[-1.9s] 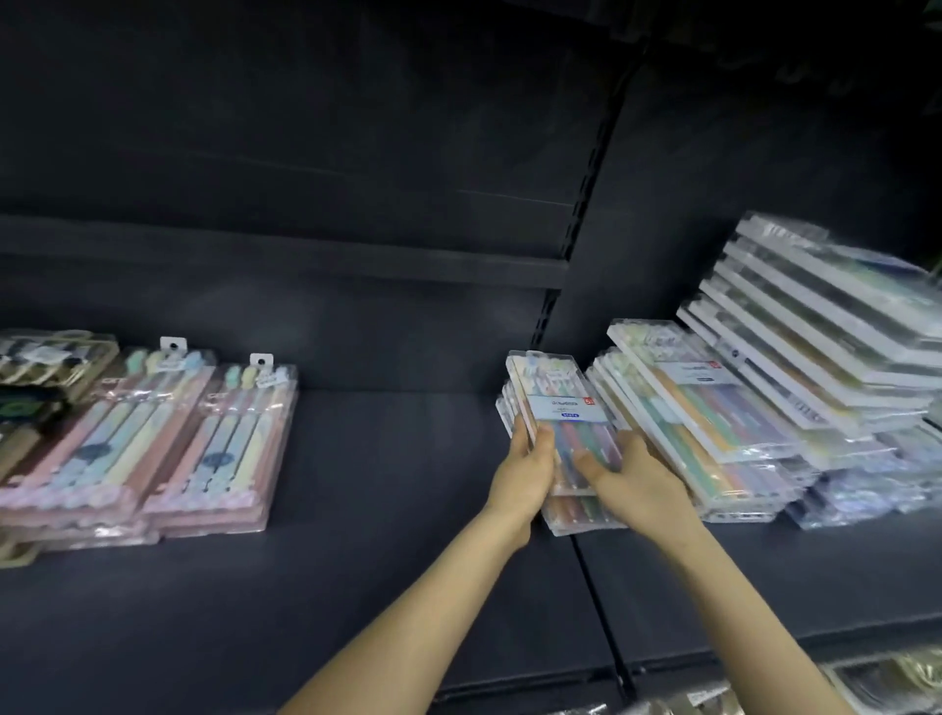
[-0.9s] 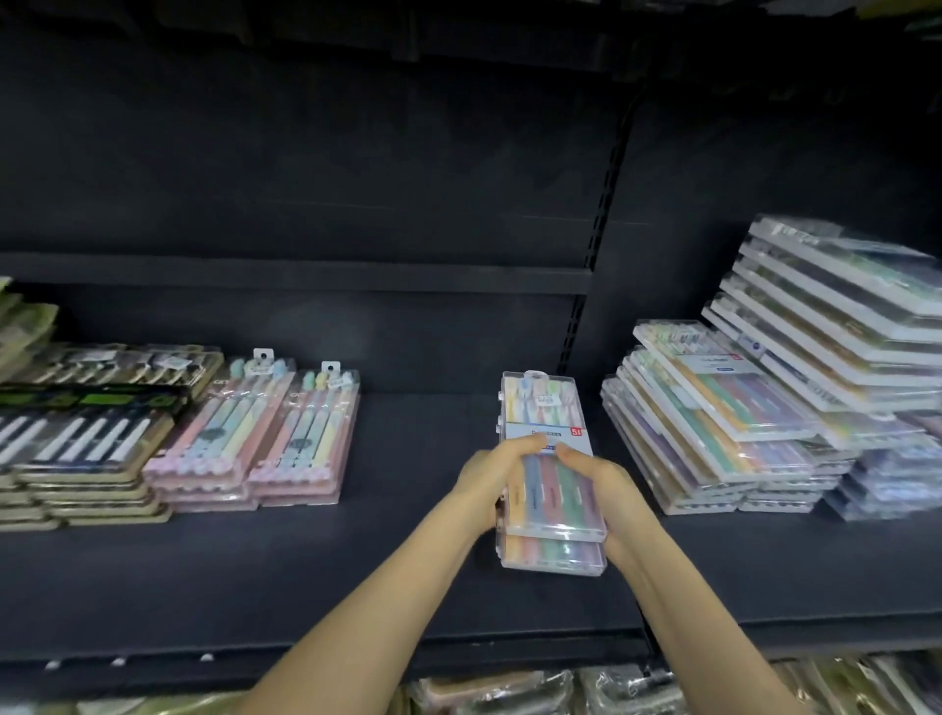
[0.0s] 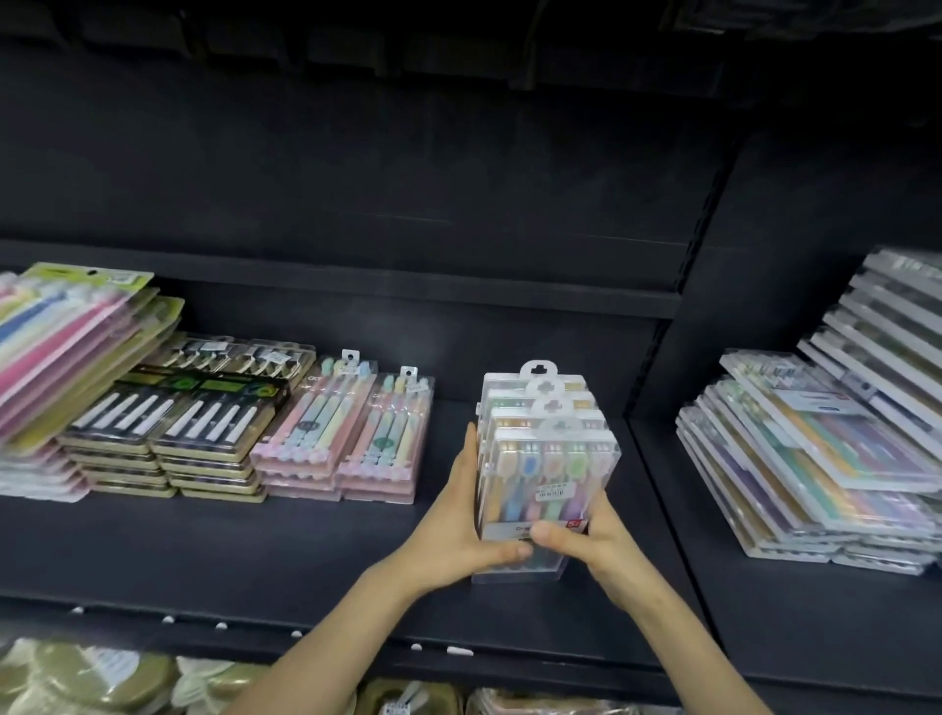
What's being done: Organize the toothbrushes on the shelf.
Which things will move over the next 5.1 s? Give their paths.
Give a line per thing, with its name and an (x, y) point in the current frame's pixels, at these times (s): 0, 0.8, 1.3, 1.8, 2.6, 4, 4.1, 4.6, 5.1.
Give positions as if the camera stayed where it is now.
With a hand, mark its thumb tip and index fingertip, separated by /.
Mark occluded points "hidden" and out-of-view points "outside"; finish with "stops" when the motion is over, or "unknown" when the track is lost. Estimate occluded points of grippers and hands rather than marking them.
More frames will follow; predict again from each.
stack of pastel toothbrush packs: (542, 475) (511, 462) (473, 438) (461, 440) stops
stack of pastel toothbrush packs: (817, 435) (817, 435) (817, 435) (817, 435) (820, 433) (667, 429) (640, 439) (609, 481) (604, 426)
left hand: (537, 545)/(494, 429) (515, 429)/(504, 455) (449, 403)/(453, 378) (433, 419)/(444, 395) (809, 416)/(759, 427) (660, 504)/(628, 405) (635, 516)/(599, 407) (615, 535)/(559, 429) (614, 441)/(582, 409)
right hand: (523, 523)/(537, 449) (533, 446)/(523, 450) (493, 427)/(487, 431) (486, 421)/(489, 423) (858, 469)/(914, 447) (669, 491)/(683, 429) (634, 505)/(653, 437) (610, 534)/(617, 460) (616, 454)/(596, 431)

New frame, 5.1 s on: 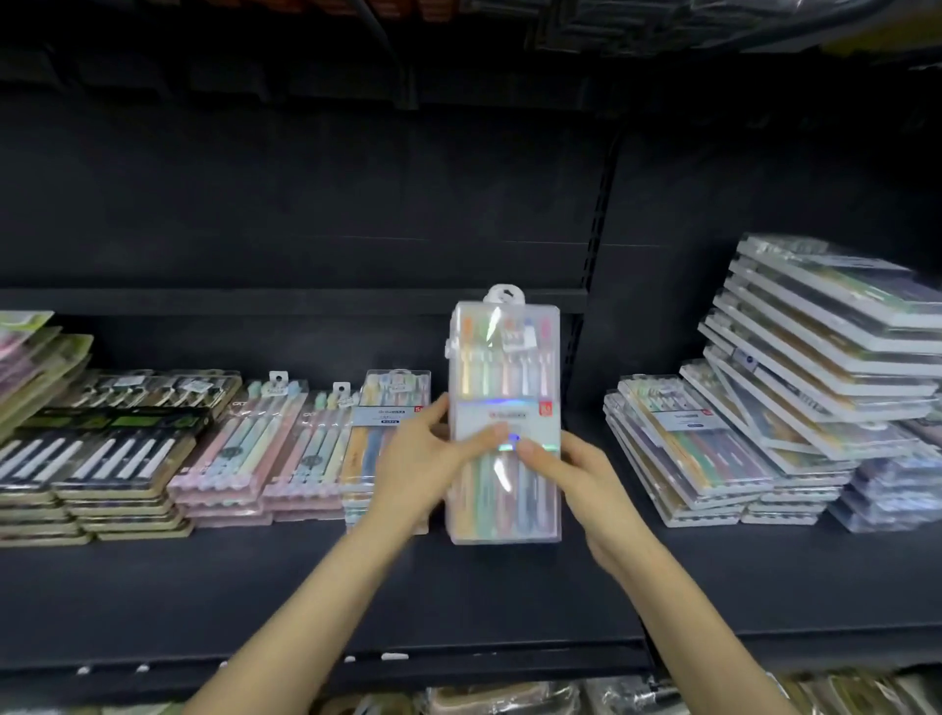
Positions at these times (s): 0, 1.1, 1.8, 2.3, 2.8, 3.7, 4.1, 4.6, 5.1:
stack of pastel toothbrush packs: (505, 420) (390, 395) stops
stack of pastel toothbrush packs: (836, 313) (836, 313) (836, 313) (836, 313) (821, 323) (774, 322) (601, 400) (557, 464) (547, 473)
left hand: (512, 433)/(490, 406) (367, 363)/(383, 395) (360, 372)/(386, 374) (422, 323)/(410, 302) (775, 283)/(741, 289) (803, 302)/(805, 297) (611, 462)/(572, 349) (532, 549)/(495, 393) (558, 537)/(507, 431)
right hand: (518, 445)/(504, 426) (397, 370)/(405, 400) (412, 389)/(400, 364) (555, 347)/(562, 323) outside/(928, 272) (852, 317)/(819, 290) (637, 420)/(621, 367) (576, 547)/(551, 463) (554, 523)/(548, 458)

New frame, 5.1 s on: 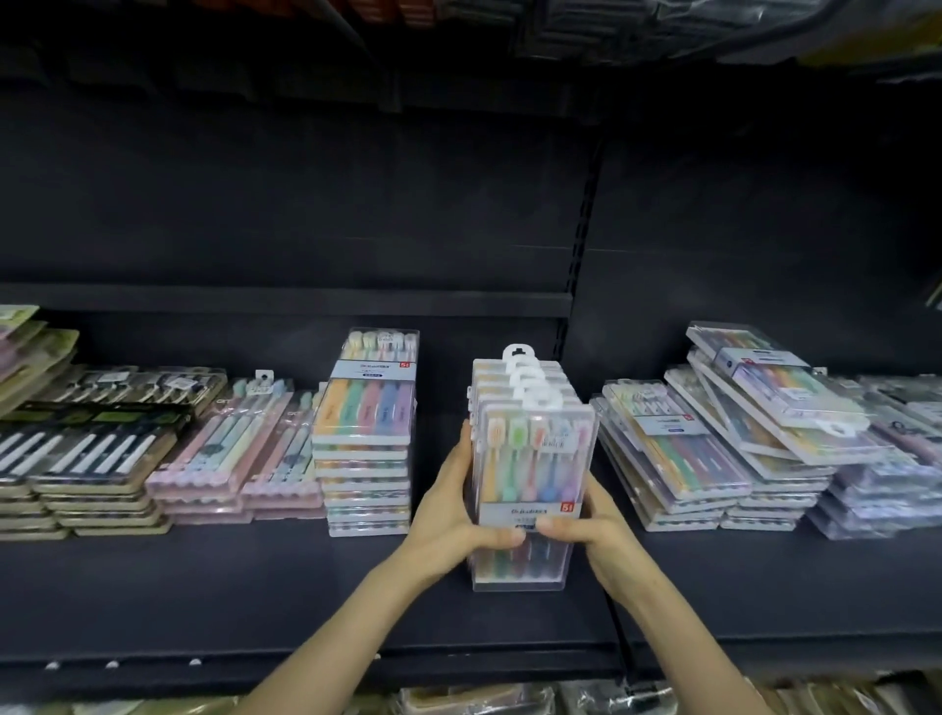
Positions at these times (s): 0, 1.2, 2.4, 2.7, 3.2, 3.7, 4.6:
stack of pastel toothbrush packs: (527, 475) (525, 455) (457, 443) (455, 443) stops
pastel toothbrush pack: (743, 431) (743, 431) (743, 431) (743, 431) (743, 431) (754, 426) (609, 409)
pastel toothbrush pack: (780, 416) (780, 416) (780, 416) (780, 416) (780, 416) (759, 401) (613, 437)
pastel toothbrush pack: (776, 374) (776, 374) (776, 374) (776, 374) (776, 374) (753, 373) (605, 437)
left hand: (532, 538)/(487, 432) (465, 373)/(468, 390) (356, 384)/(346, 349) (361, 378)/(345, 342) (649, 388)/(640, 381) (788, 373)/(745, 402) (625, 509)/(599, 431)
right hand: (528, 524)/(526, 460) (539, 439)/(526, 444) (462, 426)/(453, 431) (468, 414)/(472, 425) (829, 388)/(854, 384) (797, 385)/(805, 405) (615, 498)/(632, 415)

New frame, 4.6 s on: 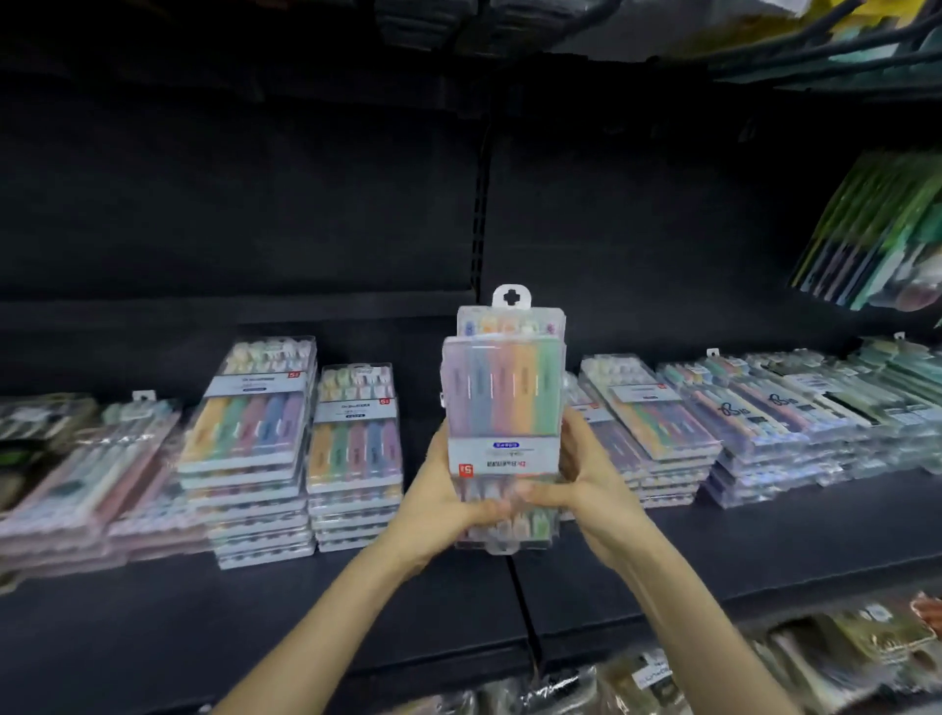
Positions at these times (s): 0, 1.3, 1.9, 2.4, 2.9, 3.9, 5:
pastel toothbrush pack: (511, 405) (544, 465) (383, 402) (363, 414) (361, 430) (357, 471) (357, 471)
pastel toothbrush pack: (508, 435) (516, 488) (254, 418) (272, 412) (333, 388) (363, 400) (358, 399)
pastel toothbrush pack: (503, 435) (475, 453) (142, 350) (155, 357) (203, 350) (208, 380) (460, 517)
left hand: (519, 507)/(494, 429) (475, 469)/(465, 442) (150, 349)/(168, 339) (162, 350)/(177, 347) (207, 342)/(215, 325) (209, 369)/(225, 353) (408, 499)/(406, 509)
right hand: (511, 496)/(529, 410) (534, 444)/(524, 435) (387, 385)/(393, 383) (387, 390)/(390, 408) (329, 425)/(315, 421) (357, 362)/(366, 373) (516, 454)/(555, 430)

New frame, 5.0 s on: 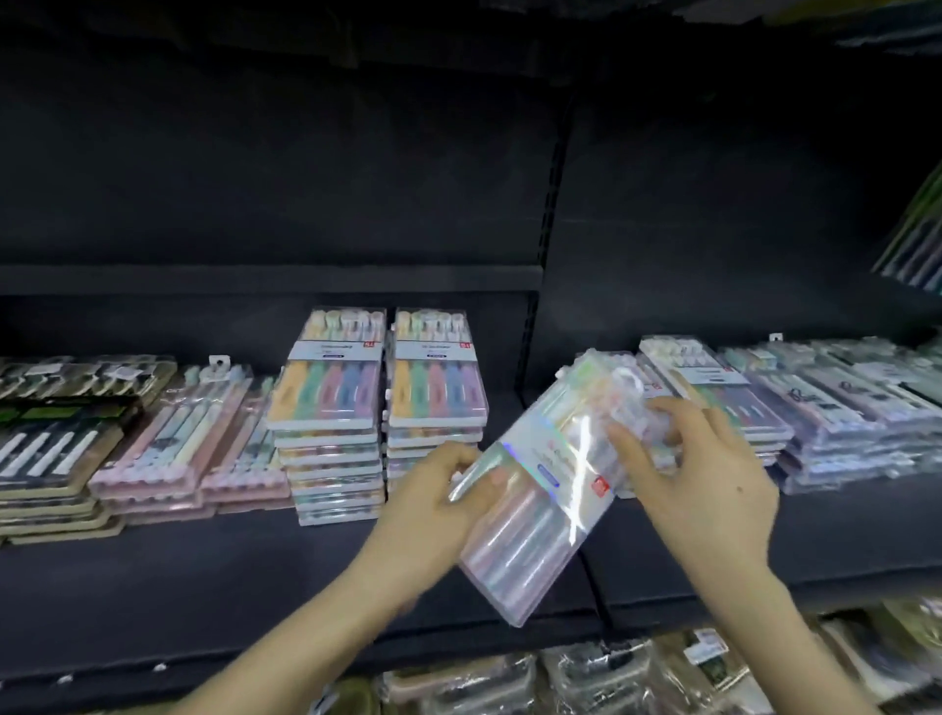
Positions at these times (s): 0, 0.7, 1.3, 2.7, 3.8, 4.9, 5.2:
pastel toothbrush pack: (556, 484) (523, 446) (498, 446) (522, 504) stops
stack of pastel toothbrush packs: (645, 409) (645, 409) (645, 409) (656, 412) (620, 457) (605, 481) (582, 395)
stack of pastel toothbrush packs: (717, 395) (717, 395) (717, 395) (728, 404) (776, 437) (709, 423) (722, 391)
left hand: (503, 465)/(500, 474) (414, 361)/(396, 366) (406, 382)/(371, 357) (667, 417)/(647, 417) (621, 468)/(616, 453) (608, 463)/(561, 445) (578, 384)/(559, 385)
right hand: (607, 426)/(640, 405) (537, 434)/(529, 409) (501, 450)/(501, 427) (729, 427)/(746, 424) (779, 454)/(755, 459) (735, 460)/(703, 441) (733, 424)/(697, 405)

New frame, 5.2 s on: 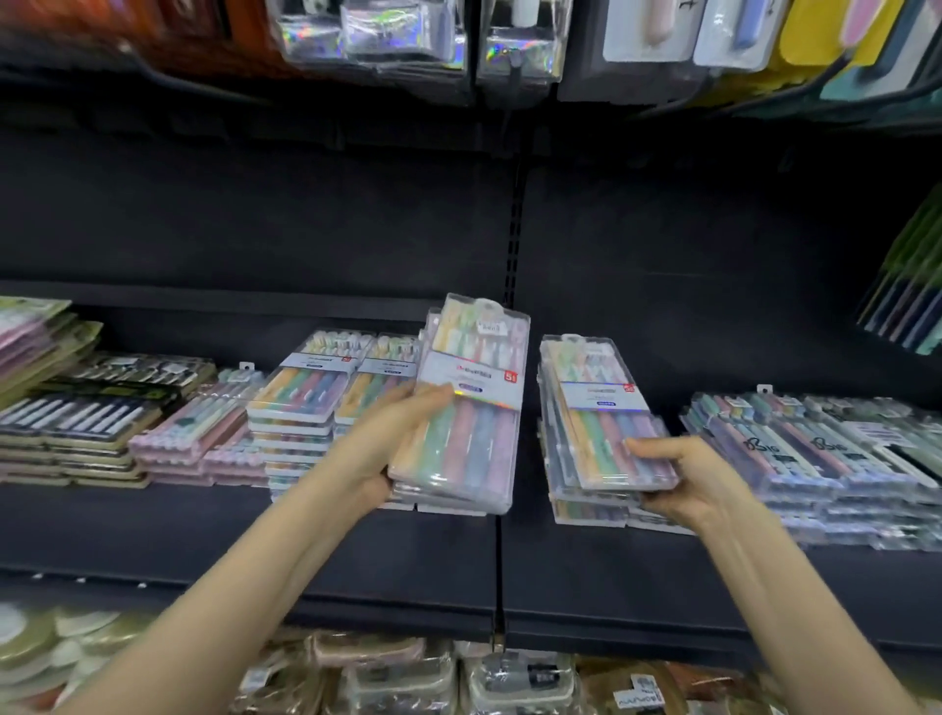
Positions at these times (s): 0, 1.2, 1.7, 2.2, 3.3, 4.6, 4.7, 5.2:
stack of pastel toothbrush packs: (464, 405) (435, 358) (495, 391) (466, 403) stops
stack of pastel toothbrush packs: (603, 417) (447, 478) stops
left hand: (455, 394)/(454, 398) (420, 344)/(431, 343) (376, 353)/(372, 353) (372, 403)/(377, 381) (370, 404)/(373, 377) (434, 522)/(415, 470) (428, 527)/(415, 473) (426, 533)/(414, 484)
right hand: (621, 451)/(602, 433) (478, 362)/(455, 379) (500, 391)/(498, 391) (467, 394)/(471, 402) (437, 434)/(471, 372) (457, 490)/(474, 452) (460, 494)/(475, 454) (462, 497)/(483, 455)

